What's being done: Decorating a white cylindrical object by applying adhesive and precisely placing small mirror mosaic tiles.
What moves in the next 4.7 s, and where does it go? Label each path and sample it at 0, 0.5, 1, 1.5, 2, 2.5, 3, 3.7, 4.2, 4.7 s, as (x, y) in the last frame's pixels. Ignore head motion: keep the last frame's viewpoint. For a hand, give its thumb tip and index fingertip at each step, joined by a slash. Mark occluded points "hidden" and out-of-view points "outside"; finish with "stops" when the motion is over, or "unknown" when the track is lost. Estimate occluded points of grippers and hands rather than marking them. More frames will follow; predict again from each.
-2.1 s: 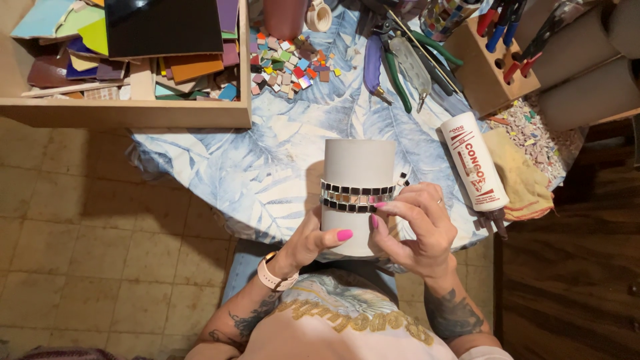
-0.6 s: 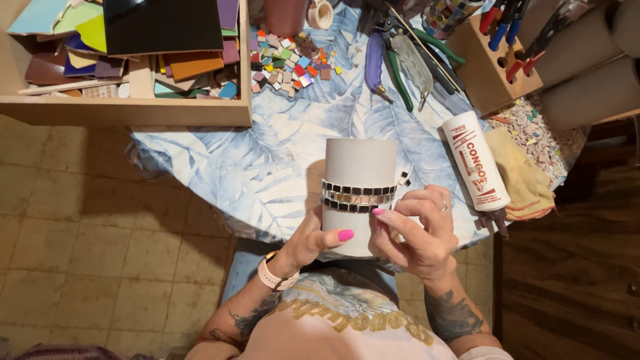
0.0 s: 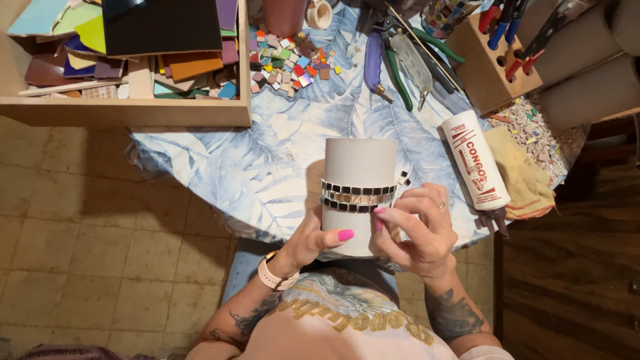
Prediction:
small black square tile: (373, 208) (373, 210) (373, 210) (372, 210) (374, 210) (372, 208) (375, 210) (376, 213) (384, 221) (385, 222)
left hand: (360, 233)/(370, 206) (359, 231)/(369, 203) (358, 232)/(368, 206) (359, 233)/(371, 207) (359, 233)/(370, 208) (359, 233)/(369, 208) (362, 234)/(372, 207) (362, 237)/(367, 198) (367, 242)/(369, 191) (369, 243)/(368, 194)
right hand: (378, 216)/(379, 214) (373, 215)/(380, 209) (372, 214)/(381, 210) (372, 212)/(381, 210) (382, 216)/(385, 216) (381, 217)/(378, 216) (385, 218)/(382, 218) (393, 228)/(407, 220) (384, 225)/(396, 217) (387, 224)/(396, 218)

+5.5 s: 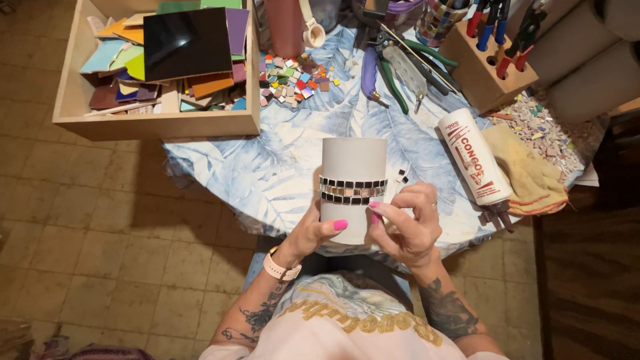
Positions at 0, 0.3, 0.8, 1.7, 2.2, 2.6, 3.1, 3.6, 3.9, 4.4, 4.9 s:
small black square tile: (365, 201) (365, 201) (364, 200) (348, 196) (351, 200) stops
small black square tile: (405, 180) (405, 180) (405, 180) (405, 180) (406, 179) (394, 179) (356, 194) (356, 194) (357, 195) (357, 195) (366, 201)
left hand: (355, 221)/(359, 176) (352, 224)/(360, 185) (351, 221)/(360, 183) (332, 213)/(343, 182) (332, 219)/(345, 186) stops
right hand: (374, 210)/(375, 206) (373, 210)/(371, 207) (372, 207)/(371, 205) (418, 180)/(422, 172) (406, 182)/(411, 177) (388, 180)/(394, 174) (355, 195)/(355, 188) (355, 194)/(357, 189) (356, 195)/(358, 190) (355, 195)/(358, 189) (366, 200)/(365, 200)

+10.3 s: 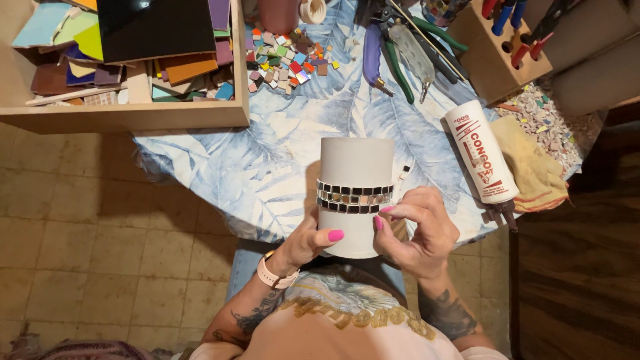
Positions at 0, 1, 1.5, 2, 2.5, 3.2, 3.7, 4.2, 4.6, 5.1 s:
small black square tile: (364, 209) (365, 209) (366, 208) (366, 208) (365, 209) (363, 204) (369, 202) (370, 208) (366, 216) (348, 208)
small black square tile: (374, 209) (376, 209) (376, 209) (376, 209) (374, 209) (374, 204) (377, 201) (378, 207) (377, 215) (358, 209)
left hand: (346, 234)/(361, 199) (344, 235)/(360, 200) (345, 234)/(359, 199) (347, 234)/(359, 197) (346, 233)/(360, 197) (344, 226)/(354, 187) (351, 226)/(360, 188) (352, 232)/(364, 196) (353, 239)/(367, 197) (334, 230)/(349, 192)
right hand: (377, 215)/(388, 212) (380, 212)/(387, 212) (378, 213)/(387, 212) (378, 213)/(387, 212) (382, 217)/(380, 212) outside outside unknown

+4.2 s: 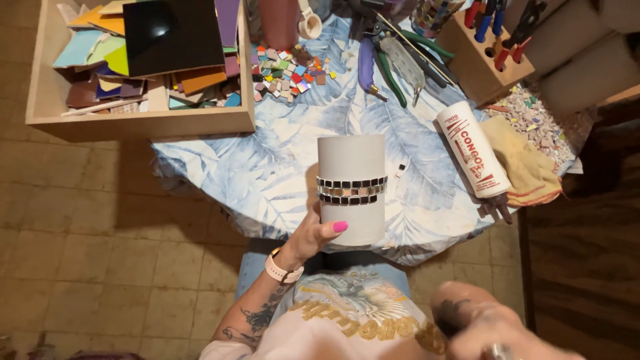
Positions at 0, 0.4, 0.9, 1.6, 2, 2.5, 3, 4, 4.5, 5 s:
white cylinder with mosaic bands: (352, 190) (353, 195) (346, 192) (352, 172) stops
white Congo adhesive tube: (472, 152) (472, 152) (472, 152) (470, 148) (489, 123) (541, 202) (518, 196) stops
small black square tile: (365, 200) (362, 207) (346, 202) (341, 183) (343, 179) (348, 180) stops
small black square tile: (373, 199) (371, 206) (355, 202) (349, 184) (351, 179) (358, 179) stops
left hand: (348, 222)/(360, 190) (349, 228)/(362, 191) (333, 222)/(347, 188) (352, 213)/(359, 172) (354, 208)/(359, 170) (352, 211)/(363, 189) (370, 208)/(359, 191) (362, 209)/(352, 193) (354, 212)/(362, 199) (357, 211)/(353, 193)

